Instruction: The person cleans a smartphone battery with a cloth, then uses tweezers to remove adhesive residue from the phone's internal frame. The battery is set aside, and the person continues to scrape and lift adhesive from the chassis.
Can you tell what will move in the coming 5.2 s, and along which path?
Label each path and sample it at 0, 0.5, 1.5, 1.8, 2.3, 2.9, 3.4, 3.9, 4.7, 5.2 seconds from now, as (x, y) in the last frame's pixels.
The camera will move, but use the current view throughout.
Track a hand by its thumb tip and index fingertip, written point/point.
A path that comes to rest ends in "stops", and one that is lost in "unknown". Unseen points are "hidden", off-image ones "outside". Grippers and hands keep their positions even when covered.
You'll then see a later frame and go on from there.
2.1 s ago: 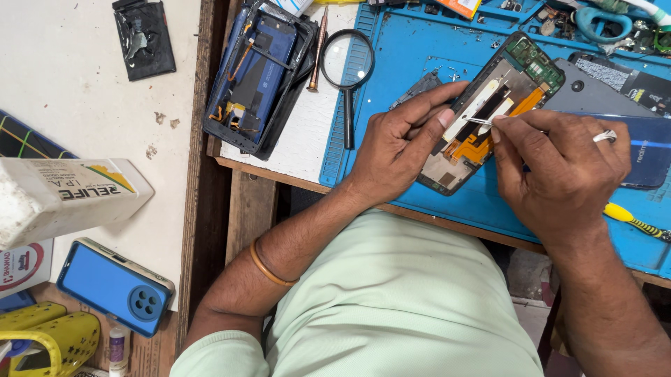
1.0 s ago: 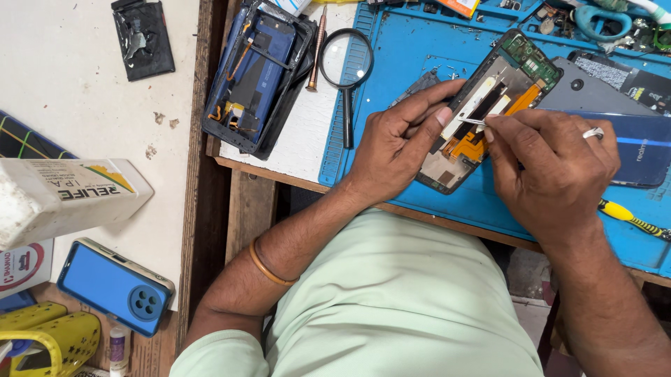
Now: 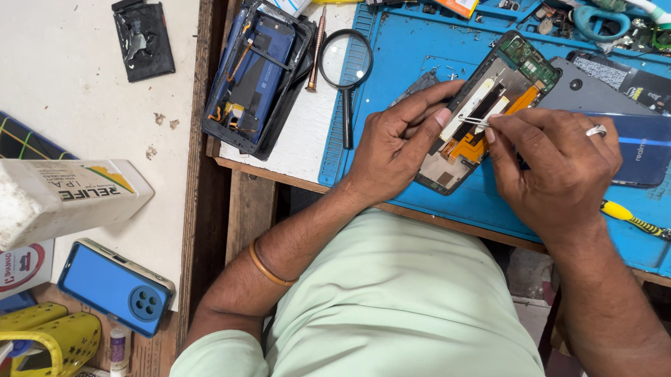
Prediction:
metal tweezers: (481, 123) (478, 131) (481, 125) (507, 107) (518, 102) (503, 118) (514, 104) (512, 103) (511, 108) (525, 99)
right hand: (490, 131)/(497, 125) (487, 133)/(494, 130) (488, 134)/(495, 121) (520, 120)/(522, 113) (528, 111)/(532, 105) (523, 120)/(522, 114) (526, 113)/(530, 104) (522, 113)/(527, 105) (520, 112)/(530, 115) (531, 111)/(537, 103)

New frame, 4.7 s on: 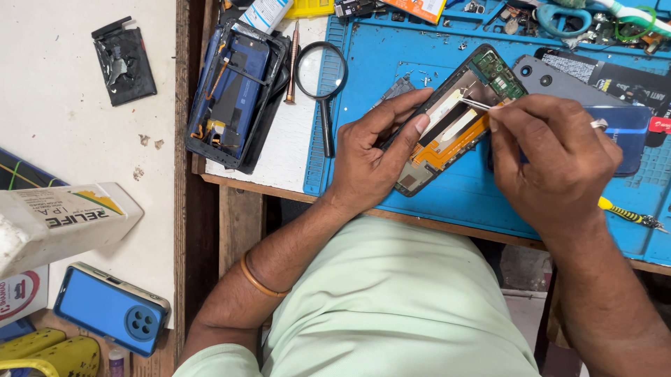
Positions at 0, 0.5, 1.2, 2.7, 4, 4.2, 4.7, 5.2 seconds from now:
metal tweezers: (483, 107) (497, 97) (480, 107) (477, 108) (491, 111) (485, 112) (480, 113) (480, 109)

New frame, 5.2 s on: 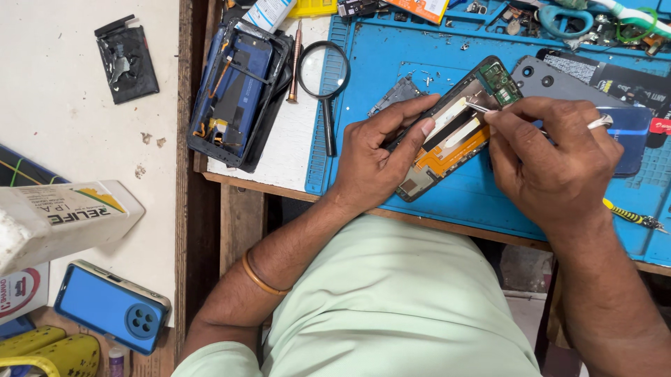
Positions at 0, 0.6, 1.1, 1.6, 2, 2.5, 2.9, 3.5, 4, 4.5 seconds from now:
metal tweezers: (482, 109) (481, 110) (490, 117) (456, 136) (455, 138) (453, 138) (450, 145) (491, 108) (481, 109) (479, 110)
left hand: (430, 127)/(435, 99) (429, 127)/(434, 99) (431, 125)/(436, 96) (447, 144)/(448, 128) (445, 142)/(446, 130) (436, 137)/(440, 129) (419, 117)/(429, 124) (421, 116)/(417, 84) (419, 118)/(417, 80) (416, 119)/(416, 82)
right hand: (494, 117)/(491, 113) (492, 121)/(494, 117) (499, 125)/(504, 111) (464, 145)/(464, 132) (463, 145)/(463, 138) (459, 146)/(468, 137) (454, 151)/(468, 149) (502, 117)/(515, 115) (491, 121)/(495, 120) (489, 117)/(495, 113)

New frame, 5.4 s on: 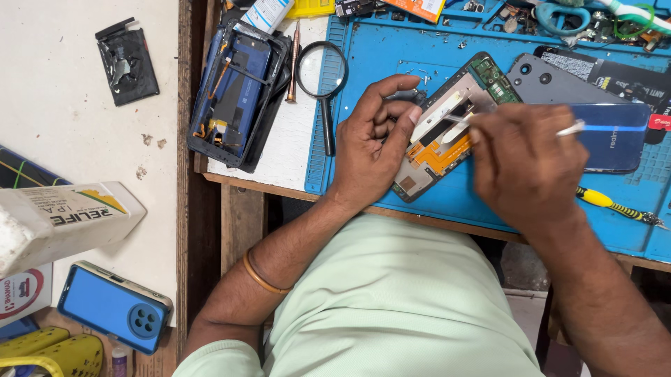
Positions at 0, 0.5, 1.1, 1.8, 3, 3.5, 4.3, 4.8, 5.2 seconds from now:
metal tweezers: (463, 120) (477, 105) (451, 130) (482, 102) (478, 108) (492, 103) (469, 109) (468, 113) (480, 104)
left hand: (415, 114)/(413, 80) (418, 116)/(417, 83) (412, 115)/(408, 80) (424, 125)/(418, 89) (429, 135)/(424, 104) (427, 129)/(420, 96) (426, 135)/(422, 109) (420, 128)/(406, 98) (428, 131)/(416, 102)
right hand: (480, 121)/(483, 117) (489, 114)/(493, 107) (471, 131)/(469, 124) (496, 112)/(498, 109) (490, 115)/(490, 110) (504, 112)/(501, 108) (482, 117)/(477, 109) (484, 120)/(482, 114) (500, 114)/(495, 111)

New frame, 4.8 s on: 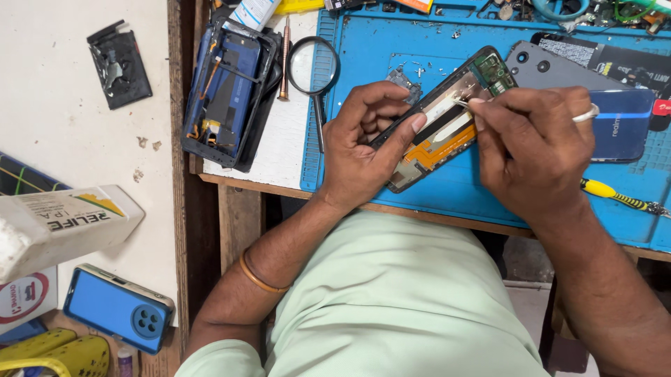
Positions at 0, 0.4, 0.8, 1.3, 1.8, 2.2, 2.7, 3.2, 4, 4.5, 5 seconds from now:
metal tweezers: (465, 104) (478, 94) (470, 99) (478, 102) (473, 98) (488, 94) (475, 100) (470, 108) (466, 105) (490, 102) (477, 97)
left hand: (417, 121)/(401, 91) (425, 124)/(412, 94) (424, 128)/(416, 107) (426, 123)/(414, 99) (428, 127)/(417, 112) (428, 125)/(414, 109) (429, 128)/(417, 116) (422, 123)/(407, 110) (424, 128)/(410, 119) (421, 122)/(404, 109) (421, 122)/(406, 110)
right hand: (482, 111)/(479, 105) (498, 103)/(493, 101) (487, 109)/(479, 104) (494, 109)/(490, 105) (492, 110)/(486, 104) (507, 104)/(498, 103) (490, 110)/(485, 105) (486, 116)/(481, 112) (480, 109)/(477, 108) (498, 110)/(500, 105) (489, 106)/(490, 106)

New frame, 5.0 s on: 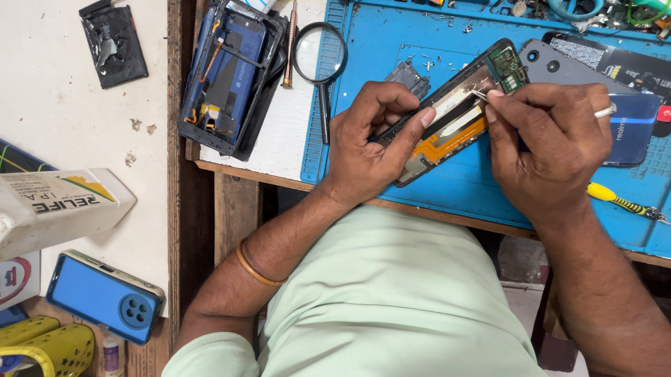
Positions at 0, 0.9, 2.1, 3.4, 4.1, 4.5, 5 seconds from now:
metal tweezers: (483, 95) (452, 117) (478, 115) (461, 123) (447, 127) (449, 127) (523, 94)
left hand: (426, 118)/(412, 105) (425, 119)/(410, 113) (437, 116)/(440, 95) (446, 127)/(448, 114) (410, 103)/(415, 100) (399, 96)/(406, 87) (312, 83)/(293, 95)
right hand: (495, 105)/(496, 105) (464, 126)/(465, 123) (485, 119)/(492, 108) (470, 135)/(477, 119) (458, 139)/(465, 142) (455, 136)/(465, 124) (512, 102)/(530, 88)

